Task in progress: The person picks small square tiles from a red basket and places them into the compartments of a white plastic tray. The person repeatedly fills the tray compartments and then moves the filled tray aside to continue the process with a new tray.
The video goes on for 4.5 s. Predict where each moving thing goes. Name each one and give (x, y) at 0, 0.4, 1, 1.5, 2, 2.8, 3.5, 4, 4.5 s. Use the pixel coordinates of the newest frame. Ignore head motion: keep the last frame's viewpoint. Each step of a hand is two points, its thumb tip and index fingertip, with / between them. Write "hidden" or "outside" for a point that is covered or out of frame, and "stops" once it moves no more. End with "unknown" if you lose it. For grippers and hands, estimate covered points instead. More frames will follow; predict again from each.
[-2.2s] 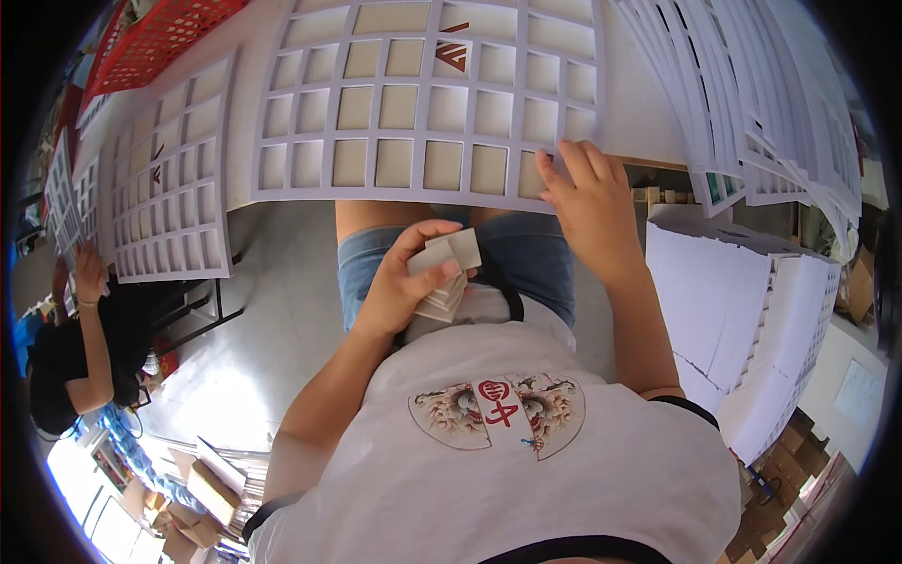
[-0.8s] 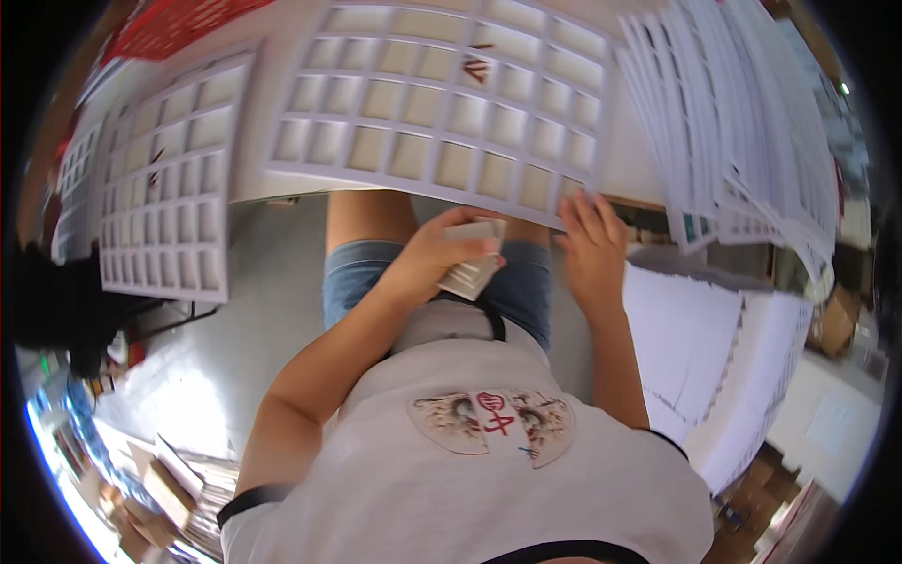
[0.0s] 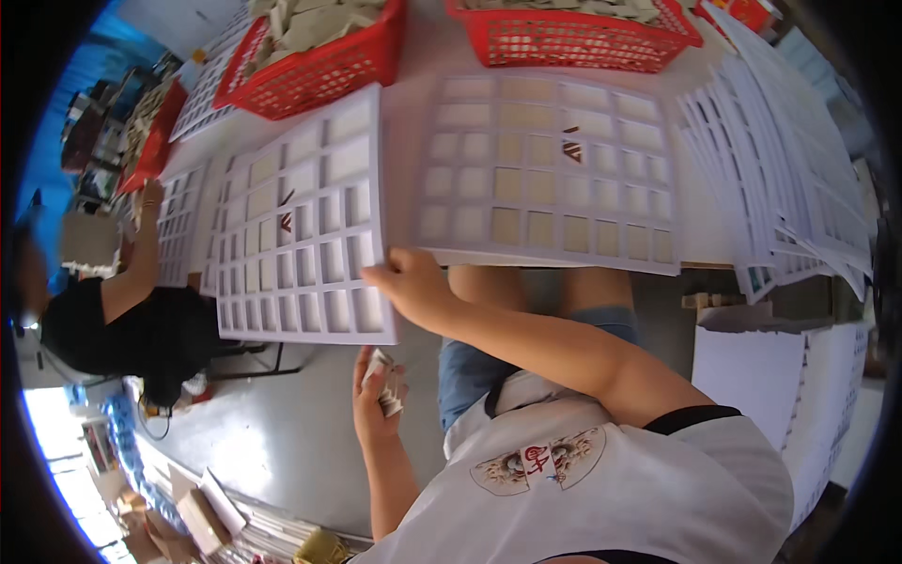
white compartment tray: (300, 223) (549, 183) (549, 177) (540, 197) stops
stack of beige tiles: (385, 384) (477, 325) (408, 303) (497, 341) (519, 347) (492, 330) (528, 324) (536, 315) (557, 323)
small beige tile: hidden hidden hidden hidden hidden (519, 355) (544, 254) (544, 264) (544, 264)
left hand: (375, 368)/(369, 343) (480, 310)/(472, 280) (421, 294)/(401, 253) (512, 337)/(467, 266) (513, 330)/(518, 298) (478, 332)/(482, 295) (533, 334)/(533, 304) (545, 319)/(544, 299) (562, 323)/(560, 290)
right hand: (364, 273)/(383, 276) (690, 228)/(676, 206) (671, 221)/(676, 213) (561, 280)/(556, 267) (515, 239)/(515, 233) (523, 364)/(520, 348) (550, 244)/(551, 235) (560, 284)/(558, 264) (594, 250)/(591, 237)

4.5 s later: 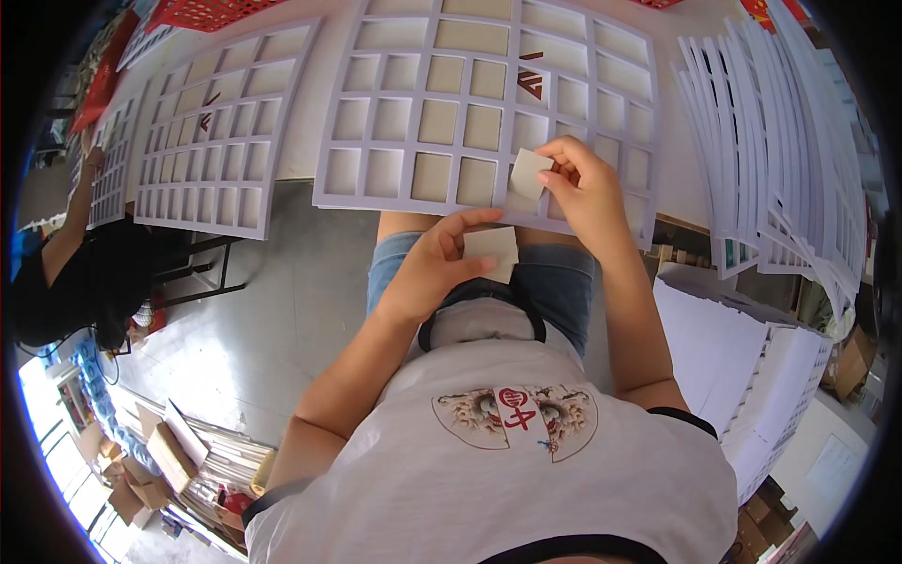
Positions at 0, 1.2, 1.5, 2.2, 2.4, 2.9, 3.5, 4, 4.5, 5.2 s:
white compartment tray: (218, 134) (218, 134) (218, 134) (218, 134) (218, 134) (218, 134) (218, 134) (218, 140) (424, 136) (497, 112)
white compartment tray: hidden hidden hidden hidden hidden hidden (100, 153) (100, 153) (100, 153) (275, 106)
stack of beige tiles: (489, 255) (530, 250) (539, 252) (536, 265) (546, 256) (647, 220) (640, 217) (643, 212) hidden hidden
small beige tile: (530, 173) (528, 193) (528, 193) (528, 193) (528, 193) (528, 193) (528, 193) (528, 193) hidden hidden
left hand: (493, 256)/(498, 216) (539, 252)/(533, 239) (547, 257)/(540, 241) (540, 271)/(545, 210) (547, 255)/(550, 222) (547, 253)/(545, 253) (531, 222)/(553, 236) (211, 233)/(220, 224) (490, 291)/(498, 272) (347, 210)/(315, 142)
right hand: (546, 175)/(544, 159) (575, 190)/(578, 183) (578, 240)/(573, 227) (610, 208)/(607, 196) (610, 232)/(610, 212) (660, 220)/(656, 198) (628, 242)/(638, 214) (675, 210)/(672, 208) (597, 181)/(597, 130) outside

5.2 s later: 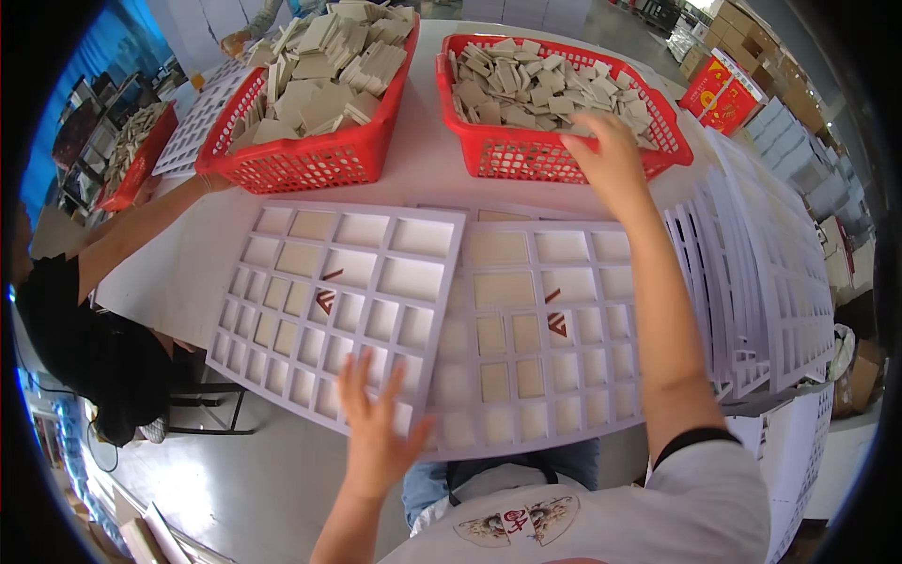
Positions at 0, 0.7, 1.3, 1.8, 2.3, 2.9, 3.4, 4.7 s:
white compartment tray: (338, 310) (310, 277) (306, 299) stops
stack of beige tiles: hidden (493, 45) (480, 338) (519, 453) (492, 470) (494, 481) (497, 463) (532, 472)
small beige tile: hidden hidden hidden (532, 438) (494, 414) (483, 408) stops
left hand: (415, 419)/(396, 369) (382, 389)/(358, 322) (517, 356)/(455, 286) (524, 448)/(521, 418) (496, 462)/(500, 438) (487, 467)/(496, 446) (492, 446)/(505, 435) (542, 463)/(547, 441)
right hand: (566, 146)/(574, 122) (501, 53)/(489, 35) (484, 364)/(481, 295) (551, 439)/(544, 427) (502, 403)/(494, 391) (511, 496)/(503, 469) (520, 394)/(520, 384) (574, 387)/(570, 378)

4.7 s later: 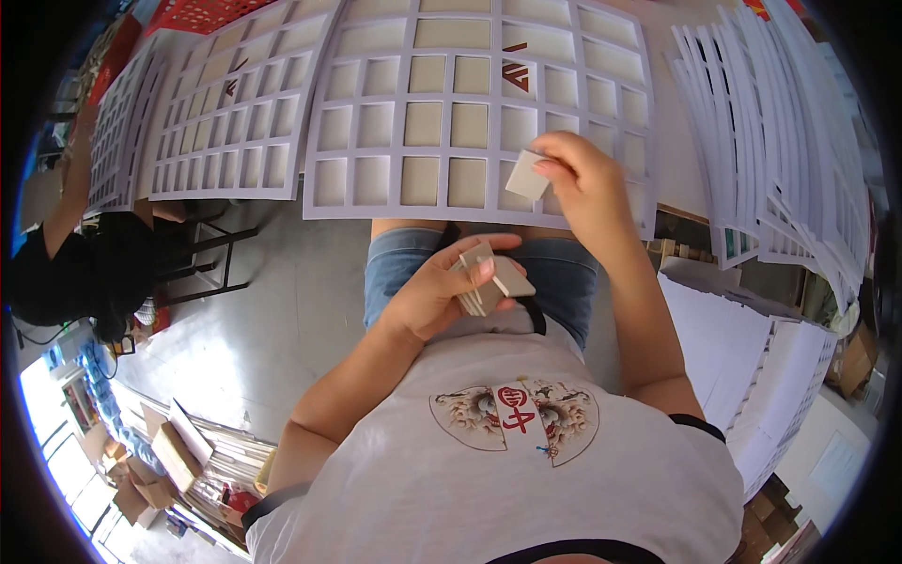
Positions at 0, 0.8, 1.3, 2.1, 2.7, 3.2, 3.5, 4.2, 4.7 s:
white compartment tray: (237, 106) (237, 106) (237, 106) (237, 106) (237, 106) (237, 106) (237, 106) (239, 92) (503, 115)
stack of beige tiles: (486, 278) (495, 272) (514, 268) (537, 286) (556, 279) (395, 274) (274, 260) (240, 222) (432, 303)
small beige tile: hidden (528, 255) (560, 190) (562, 195) (562, 195) (562, 195) (562, 195) (562, 195) hidden
small beige tile: hidden hidden hidden (615, 185) (601, 204) (601, 204) (601, 204) (601, 204) hidden
left hand: (493, 258)/(513, 242) (507, 245)/(526, 240) (519, 249)/(540, 235) (544, 259)/(557, 253) (547, 242)/(563, 244) (382, 237)/(401, 235) (244, 235)/(262, 224) (229, 186)/(239, 201) (444, 314)/(455, 268)
right hand: (545, 162)/(539, 150) (542, 252)/(544, 221) (560, 191)/(566, 176) (636, 179)/(627, 167) (567, 290)/(569, 262) (640, 204)/(635, 184) (637, 244)/(636, 214) (341, 102)/(349, 95) (679, 190)/(678, 154)

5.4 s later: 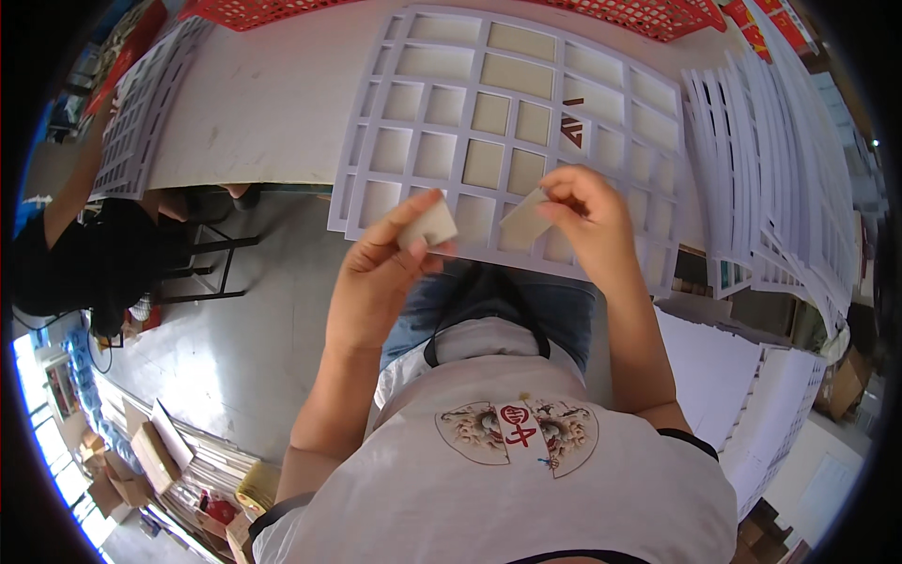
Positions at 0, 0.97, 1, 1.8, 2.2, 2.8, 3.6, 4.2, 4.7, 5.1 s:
stack of beige tiles: (428, 226) (478, 223) (477, 224) (480, 209) stops
stack of beige tiles: hidden hidden hidden hidden hidden outside (501, 168) (502, 198) (520, 311) (511, 294)
small beige tile: (527, 214) (521, 235) (521, 236) (523, 219) stops
small beige tile: hidden hidden hidden hidden hidden hidden hidden (608, 160) (573, 232) (562, 228)
left hand: (428, 248)/(429, 194) (468, 220)/(481, 198) (468, 223)/(482, 200) (464, 251)/(477, 206) (361, 172)/(365, 139) (370, 188)/(355, 139) (476, 158)/(494, 107) (521, 196)/(516, 144) (532, 325)/(557, 270) (520, 303)/(547, 254)
right hand: (543, 205)/(545, 190) (516, 260)/(522, 224) (516, 262)/(521, 225) outside outside outside (522, 191)/(528, 145) (592, 207)/(604, 162) (585, 223)/(583, 210) (573, 240)/(569, 226)

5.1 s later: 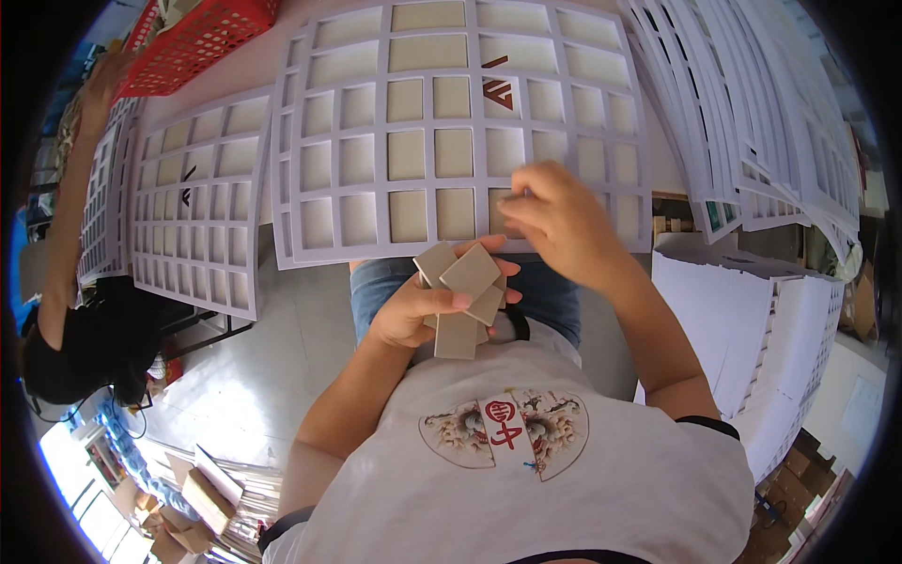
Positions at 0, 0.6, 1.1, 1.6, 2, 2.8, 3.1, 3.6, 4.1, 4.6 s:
stack of beige tiles: (461, 293) (479, 317) (480, 299) (481, 296) (497, 329) (483, 321) (489, 322) (497, 304) (500, 299) (471, 309)
small beige tile: hidden hidden hidden hidden (589, 198) (596, 219) stops
small beige tile: hidden hidden hidden hidden hidden hidden (533, 273) (633, 226) (632, 216) (627, 207)
left hand: (467, 304)/(498, 240) (489, 317)/(527, 282) (490, 293)/(526, 266) (490, 292)/(528, 265) (518, 328)/(541, 307) (492, 307)/(511, 291) (503, 304)/(531, 274) (512, 285)/(535, 257) (513, 279)/(534, 254) (477, 288)/(501, 254)
right hand: (521, 220)/(512, 206) (565, 224)/(555, 213) (550, 201)/(540, 187) (551, 245)/(547, 225) (588, 200)/(586, 183) (584, 269)/(588, 230) (570, 271)/(576, 258) (646, 230)/(649, 227) (646, 226)/(647, 227) (622, 233)/(645, 224)

